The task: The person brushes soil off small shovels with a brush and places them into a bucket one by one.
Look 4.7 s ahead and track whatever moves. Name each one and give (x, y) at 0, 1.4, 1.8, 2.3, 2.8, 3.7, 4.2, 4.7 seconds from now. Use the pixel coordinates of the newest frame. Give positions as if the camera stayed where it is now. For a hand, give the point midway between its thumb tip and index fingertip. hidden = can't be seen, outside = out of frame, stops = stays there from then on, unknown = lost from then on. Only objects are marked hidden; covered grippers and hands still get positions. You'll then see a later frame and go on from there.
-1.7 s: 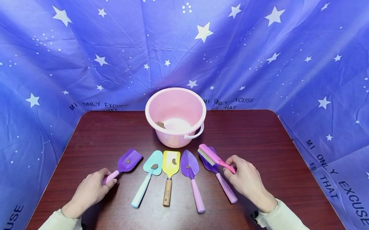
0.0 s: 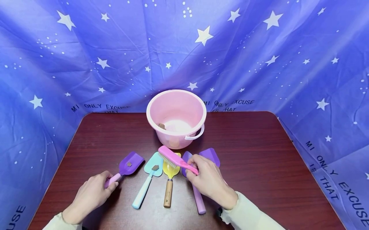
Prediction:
pink scrub brush: (177, 160) (149, 163) (143, 165) (141, 166) (137, 169) (132, 171) (131, 170) (132, 168)
right hand: (194, 170) (165, 172) (160, 175) (155, 175) (151, 176) (145, 178) stops

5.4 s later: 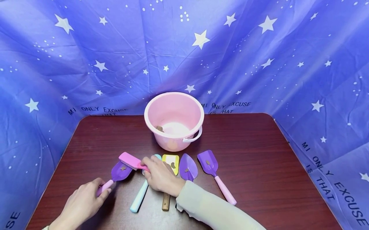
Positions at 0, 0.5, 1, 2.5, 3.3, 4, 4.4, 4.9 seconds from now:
pink scrub brush: (134, 162) (122, 175) (126, 172) (136, 158) (121, 173) (129, 166) (132, 162) (135, 158)
left hand: (110, 190) (111, 190) (111, 189) (108, 192) (108, 191) (106, 192) (105, 192) (103, 193)
right hand: (147, 169) (137, 180) (140, 178) (148, 164) (135, 180) (142, 174) (145, 169) (147, 163)

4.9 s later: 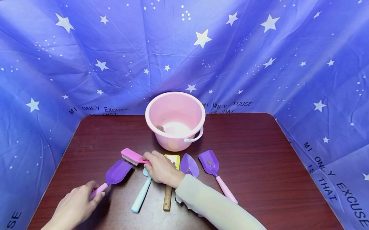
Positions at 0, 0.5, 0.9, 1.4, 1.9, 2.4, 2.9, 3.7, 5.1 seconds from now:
purple square shovel with pink handle: (112, 178) (107, 170) (109, 168) (110, 166) (112, 167) (113, 169) (113, 169) (112, 167) (111, 170)
pink scrub brush: (136, 158) (142, 154) (142, 159) (137, 170) (132, 174) (138, 166) (141, 160) (137, 171) (141, 160)
left hand: (104, 193) (100, 187) (101, 184) (103, 182) (105, 183) (106, 185) (105, 187) (104, 184) (105, 187)
right hand: (148, 163) (154, 159) (152, 164) (144, 174) (140, 178) (146, 171) (150, 166) (145, 175) (151, 165)

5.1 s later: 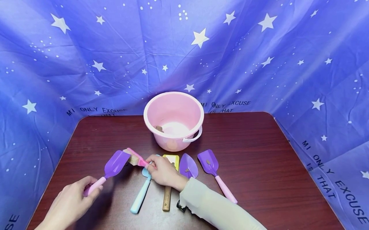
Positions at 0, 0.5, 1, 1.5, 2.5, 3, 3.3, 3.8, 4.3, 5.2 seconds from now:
purple square shovel with pink handle: (110, 171) (108, 171) (108, 170) (109, 167) (112, 165) (114, 161) (114, 159) (115, 155) (115, 152) (116, 146)
pink scrub brush: (140, 160) (142, 159) (145, 159) (148, 158) (155, 159) (162, 159) (168, 160) (176, 162) (182, 163) (196, 163)
left hand: (104, 188) (101, 188) (101, 187) (102, 185) (106, 182) (107, 178) (107, 175) (107, 171) (106, 167) (107, 161)
right hand: (150, 166) (152, 164) (155, 165) (158, 164) (168, 164) (175, 164) (181, 166) (189, 169) (195, 170) (210, 171)

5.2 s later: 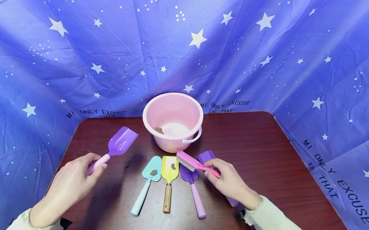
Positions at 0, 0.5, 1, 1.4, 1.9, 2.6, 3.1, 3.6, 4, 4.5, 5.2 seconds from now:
purple square shovel with pink handle: (115, 148) (118, 139) (131, 131) (142, 124) (158, 121) (172, 120) (175, 125) (174, 126) (175, 130) stops
pink scrub brush: (196, 164) (206, 162) (211, 161) (216, 159) stops
left hand: (106, 164) (108, 155) (119, 147) (131, 138) (148, 131) (164, 126) (173, 127) (176, 128) (176, 130) (174, 130) (169, 123)
right hand: (210, 172) (220, 170) (225, 168) (230, 167) (232, 165) (233, 165) (232, 166) stops

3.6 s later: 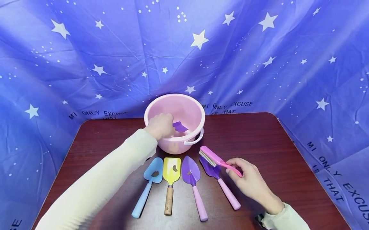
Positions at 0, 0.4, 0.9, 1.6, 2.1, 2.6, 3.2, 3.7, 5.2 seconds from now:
left hand: (178, 130) (178, 132) (176, 131) (170, 124) (164, 125) (154, 137) (152, 150) (150, 163) (149, 194)

